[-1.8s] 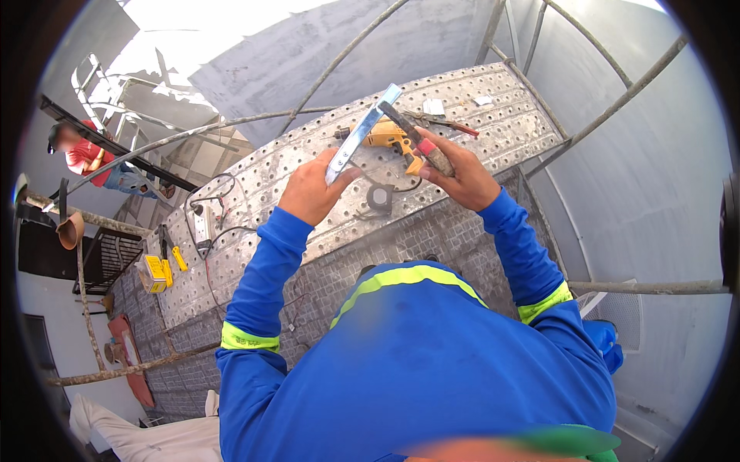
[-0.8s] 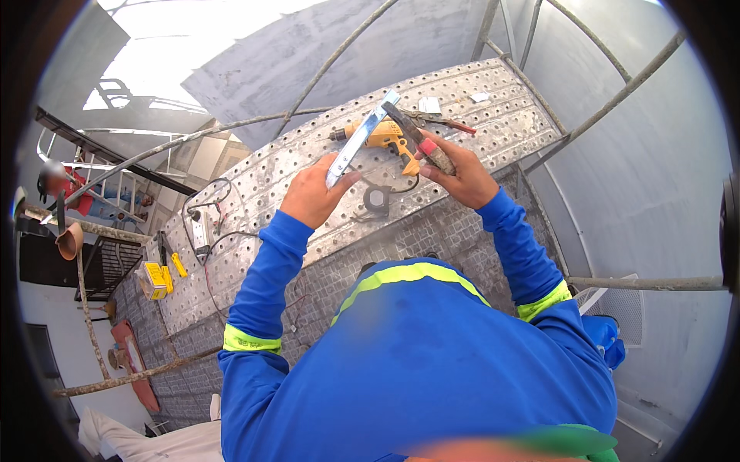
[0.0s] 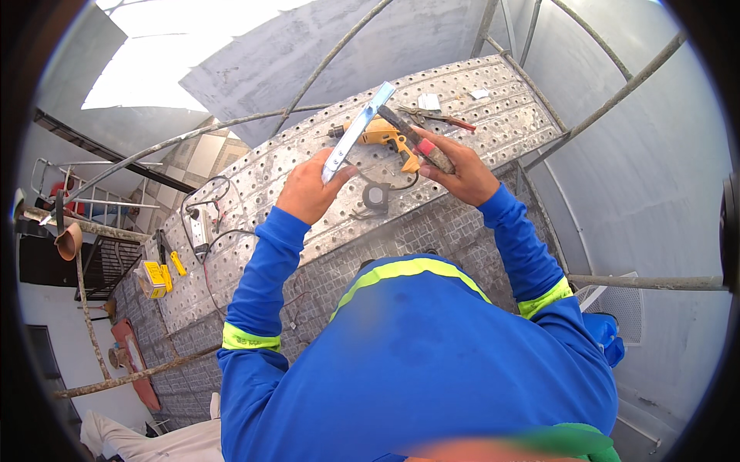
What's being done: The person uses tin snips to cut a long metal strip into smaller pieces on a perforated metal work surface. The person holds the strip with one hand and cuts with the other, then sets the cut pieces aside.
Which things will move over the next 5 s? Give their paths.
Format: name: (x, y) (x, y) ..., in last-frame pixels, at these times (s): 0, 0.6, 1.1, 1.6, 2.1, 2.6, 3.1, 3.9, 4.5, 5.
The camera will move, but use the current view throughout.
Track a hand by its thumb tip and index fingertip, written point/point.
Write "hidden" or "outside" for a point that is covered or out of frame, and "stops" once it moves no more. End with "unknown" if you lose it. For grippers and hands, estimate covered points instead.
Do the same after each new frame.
long silver metal channel strip: (354, 134) (356, 139) (351, 141) (352, 143) (350, 160) (338, 151) (342, 150) stops
pliers with worn red-collared grips: (419, 141) (415, 147) (417, 140) (420, 140) (426, 132) (396, 143) (400, 141) stops
left hand: (355, 169)/(339, 159) (357, 173)/(343, 164) (352, 175)/(338, 168) (354, 173)/(339, 163) (363, 172)/(345, 168) (342, 183)/(330, 179) (345, 181)/(331, 173) stops
right hand: (421, 171)/(417, 128) (414, 171)/(414, 146) (418, 170)/(417, 135) (421, 161)/(423, 133) (429, 159)/(419, 135) (404, 171)/(395, 135) (410, 168)/(398, 127) stops

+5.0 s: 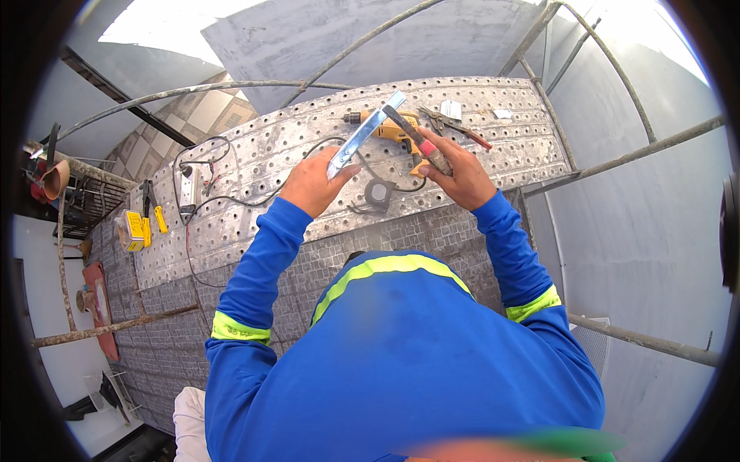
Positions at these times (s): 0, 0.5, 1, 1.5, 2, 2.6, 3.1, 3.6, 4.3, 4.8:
long silver metal channel strip: (362, 136) (363, 138) (363, 142) (360, 148) (310, 170) (331, 278) (340, 303) (340, 304) (340, 305) (338, 296)
pliers with worn red-collared grips: (421, 142) (421, 146) (414, 147) (419, 151) (392, 187) (399, 238) (415, 259) (407, 260) (412, 260) (404, 269)
left hand: (358, 168)/(341, 157) (361, 171)/(341, 158) (357, 176)/(341, 165) (357, 172)/(340, 174) (317, 196)/(307, 178) (336, 275)/(309, 264) (340, 301)/(323, 294) (337, 305)/(322, 294) (338, 305)/(325, 298) (337, 297)/(316, 299)
right hand: (422, 171)/(423, 129) (421, 172)/(421, 140) (427, 170)/(422, 139) (432, 173)/(430, 136) (410, 218)/(388, 194) (429, 251)/(400, 239) (442, 261)/(417, 258) (437, 260)/(409, 261) (434, 262)/(408, 258) (426, 279)/(392, 267)

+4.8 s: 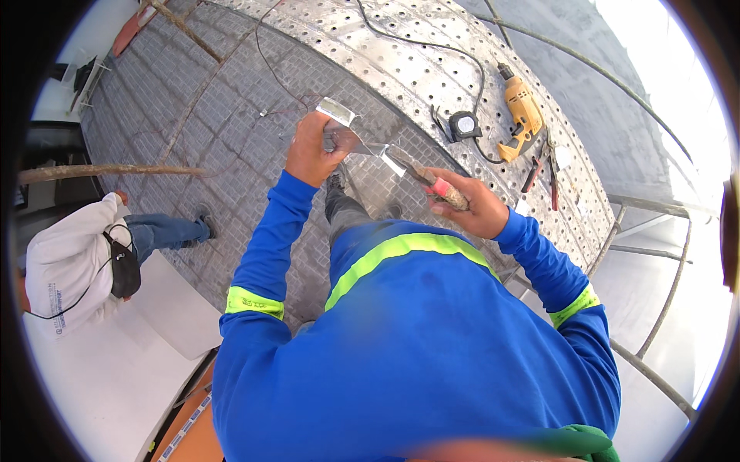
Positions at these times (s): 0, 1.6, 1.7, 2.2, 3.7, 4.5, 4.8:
long silver metal channel strip: (353, 140) (340, 110) (335, 111) (327, 102) (320, 105) (323, 106) (330, 106)
pliers with worn red-collared grips: (431, 182) (434, 145) (437, 146) (446, 173) (415, 178) (448, 142) (444, 133)
left hand: (350, 141)/(336, 119) (358, 125)/(325, 102) (357, 125)/(324, 103) (347, 124)/(317, 102) (343, 124)/(320, 104) (344, 125)/(326, 100) (356, 121)/(325, 103)
right hand: (435, 211)/(426, 169) (444, 177)/(458, 115) (447, 176)/(463, 114) (462, 212)/(433, 162) (412, 217)/(410, 162) (448, 182)/(458, 117) (442, 167)/(446, 109)

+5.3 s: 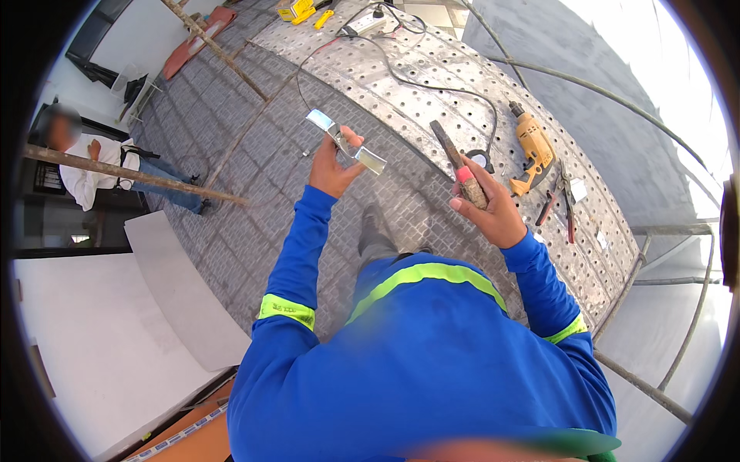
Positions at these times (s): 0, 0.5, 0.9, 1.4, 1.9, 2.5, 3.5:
long silver metal channel strip: (345, 146) (377, 144) (366, 125) (371, 74) (370, 78) stops
pliers with worn red-collared grips: (460, 169) (629, 372) (601, 419) (612, 316) (576, 281) (587, 268) (619, 268)
left hand: (369, 162)/(354, 139) (381, 171)/(368, 138) (414, 163)/(440, 142) (387, 110)/(416, 100) (389, 113)/(410, 95) (358, 237)/(357, 220) (525, 93)/(533, 100)
right hand: (452, 204)/(460, 156) (653, 382)/(643, 378) (669, 422)/(625, 437) (622, 320)/(623, 277) (564, 279)/(583, 279) (576, 268)/(595, 267) (490, 199)/(502, 193)

